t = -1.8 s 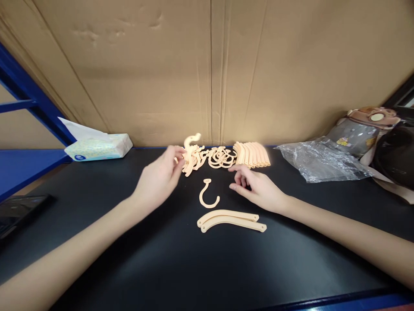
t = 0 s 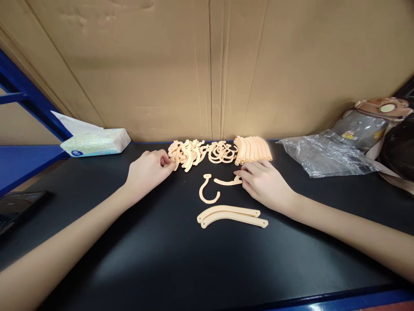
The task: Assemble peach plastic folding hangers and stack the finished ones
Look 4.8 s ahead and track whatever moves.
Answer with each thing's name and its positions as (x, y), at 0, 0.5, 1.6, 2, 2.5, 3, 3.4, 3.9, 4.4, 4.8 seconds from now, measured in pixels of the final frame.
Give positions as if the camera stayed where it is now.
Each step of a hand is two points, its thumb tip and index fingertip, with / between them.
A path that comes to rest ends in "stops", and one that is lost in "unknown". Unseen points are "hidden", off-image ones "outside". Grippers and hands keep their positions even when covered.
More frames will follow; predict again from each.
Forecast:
short peach hanger clip piece: hidden hidden (174, 153) (186, 144) (223, 191) (225, 186) (227, 187) (233, 182) stops
short peach hanger clip piece: hidden hidden hidden (186, 174) (186, 174) (186, 174) (184, 174) (181, 176) (180, 141) (181, 143)
left hand: (172, 163)/(167, 168) (171, 161)/(165, 166) (170, 162)/(166, 169) (178, 158)/(176, 166) (208, 191)/(205, 198) (188, 174)/(185, 176) (184, 176)/(182, 181) (190, 179)/(183, 185) (186, 151)/(179, 159) (189, 146)/(180, 152)
right hand: (244, 177)/(237, 175) (244, 176)/(234, 170) (240, 179)/(230, 177) (240, 178)/(230, 167) (235, 188)/(227, 175) (238, 177)/(232, 174) (239, 177)/(235, 175) (247, 173)/(245, 174) (243, 176)/(238, 175) (243, 175)/(238, 174)

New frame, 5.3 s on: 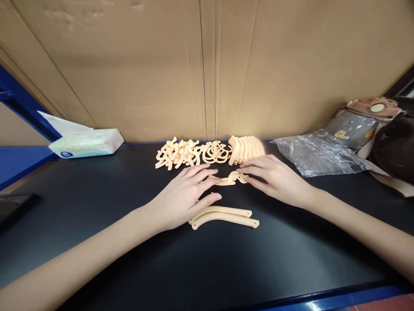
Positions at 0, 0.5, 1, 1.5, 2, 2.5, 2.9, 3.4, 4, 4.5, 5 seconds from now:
peach plastic hanger hook: (194, 192) (194, 192) (194, 192) (198, 192) (197, 192) (205, 206) (211, 204) (244, 162) (250, 161) (249, 162) (248, 163)
long peach hanger arm: (221, 209) (221, 209) (221, 209) (221, 209) (221, 209) (221, 209) (221, 209) (221, 209) (225, 209) (230, 208) (234, 211)
left hand: (219, 194)/(223, 183) (220, 203)/(228, 186) (203, 184)/(208, 181) (203, 187)/(187, 192) (196, 186)/(186, 193) (213, 189)/(200, 206) (220, 198)/(211, 211) (214, 204)/(213, 208) (217, 215)/(229, 209) (219, 216)/(233, 207) (221, 227)/(235, 210)
right hand: (247, 177)/(237, 173) (249, 180)/(244, 181) (250, 182)/(242, 178) (249, 190)/(240, 188) (244, 195)/(237, 195) (242, 200)/(223, 194) (236, 210)/(219, 202) (247, 177)/(242, 176) (247, 173)/(249, 165) (247, 174)/(247, 171) (247, 174)/(247, 172)

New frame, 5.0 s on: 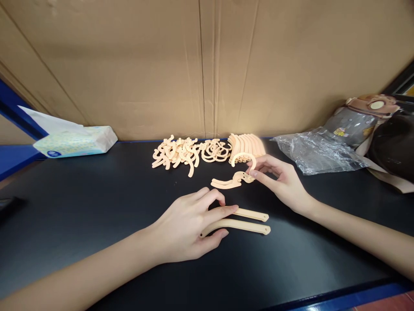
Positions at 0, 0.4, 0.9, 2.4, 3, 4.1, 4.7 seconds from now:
peach plastic hanger hook: (251, 162) (251, 163) (248, 167) (242, 179) stops
long peach hanger arm: (237, 212) (232, 211) (239, 205) (192, 200) (201, 215) (194, 207) (194, 207)
long peach hanger arm: (235, 224) (231, 210) (231, 210) (231, 210) (237, 221) stops
left hand: (224, 230)/(239, 211) (223, 228)/(220, 224) (218, 198)/(213, 197) (208, 202)/(209, 206) (222, 225)/(218, 225) (214, 210)/(222, 205) (215, 211)/(223, 205)
right hand: (251, 172)/(251, 171) (250, 173)/(251, 171) (248, 179)/(248, 178) (240, 192)/(240, 182) (238, 193)/(238, 181) stops

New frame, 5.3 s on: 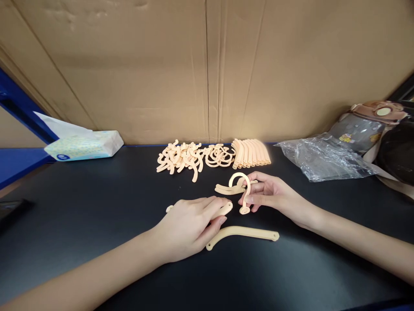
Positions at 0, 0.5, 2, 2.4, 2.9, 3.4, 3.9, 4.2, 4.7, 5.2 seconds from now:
long peach hanger arm: (200, 213) (201, 213) (212, 209) (212, 210) (210, 209) (209, 206) stops
right hand: (244, 198)/(244, 188) (244, 198)/(244, 188) (244, 196)/(238, 178) (243, 201)/(235, 181) (242, 198)/(238, 180) (242, 200)/(239, 175) (247, 192)/(239, 168) (247, 194)/(238, 170) (246, 197)/(239, 174) (245, 197)/(242, 174)

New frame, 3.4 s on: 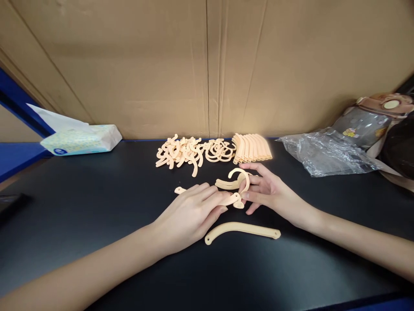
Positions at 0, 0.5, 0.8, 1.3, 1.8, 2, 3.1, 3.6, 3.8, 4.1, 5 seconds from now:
peach plastic hanger hook: (246, 182) (248, 177) (248, 178) (247, 180) (249, 181) (249, 180) (250, 182) (251, 182) (251, 182) (250, 183) (214, 174)
long peach hanger arm: (208, 200) (211, 201) (211, 201) (212, 201) (211, 201) (210, 201) (211, 204) (210, 204) (211, 204) (210, 204) (189, 225)
left hand: (223, 206)/(232, 200) (224, 207)/(231, 203) (224, 208)/(231, 203) (226, 208)/(231, 205) (226, 208)/(229, 204) (226, 207)/(229, 204) (224, 210)/(231, 205) (224, 210)/(231, 204) (224, 211)/(230, 203) (223, 209)/(229, 202) (223, 195)/(212, 204)
right hand: (242, 195)/(239, 169) (246, 186)/(238, 162) (247, 188)/(238, 164) (245, 191)/(239, 168) (245, 192)/(242, 168) (245, 190)/(243, 168) (243, 184)/(242, 171) (242, 184)/(242, 172) (242, 184)/(242, 172) (242, 187)/(243, 173) (239, 238)/(233, 223)

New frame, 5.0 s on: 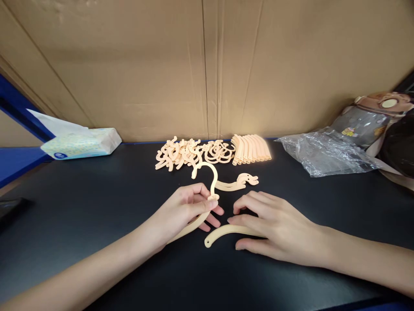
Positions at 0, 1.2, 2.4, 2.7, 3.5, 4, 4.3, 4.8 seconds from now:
peach plastic hanger hook: (213, 176) (225, 184) (231, 187) (231, 188) (227, 189) (237, 193) stops
long peach hanger arm: (241, 229) (251, 212) (254, 222) (254, 221) (254, 218) (251, 211) (242, 196) (242, 198)
left hand: (222, 198)/(212, 206) (224, 198)/(232, 203) (228, 208)/(235, 214) (228, 209)/(236, 215) (227, 207)/(220, 232) (230, 223)/(208, 231) (228, 222)/(206, 228) (234, 234)/(219, 230)
right hand: (239, 240)/(233, 225) (240, 218)/(240, 212) (239, 227)/(253, 226) (239, 227)/(257, 227) (239, 223)/(258, 226) (243, 223)/(249, 211) (247, 214)/(248, 206) (245, 215)/(235, 201)

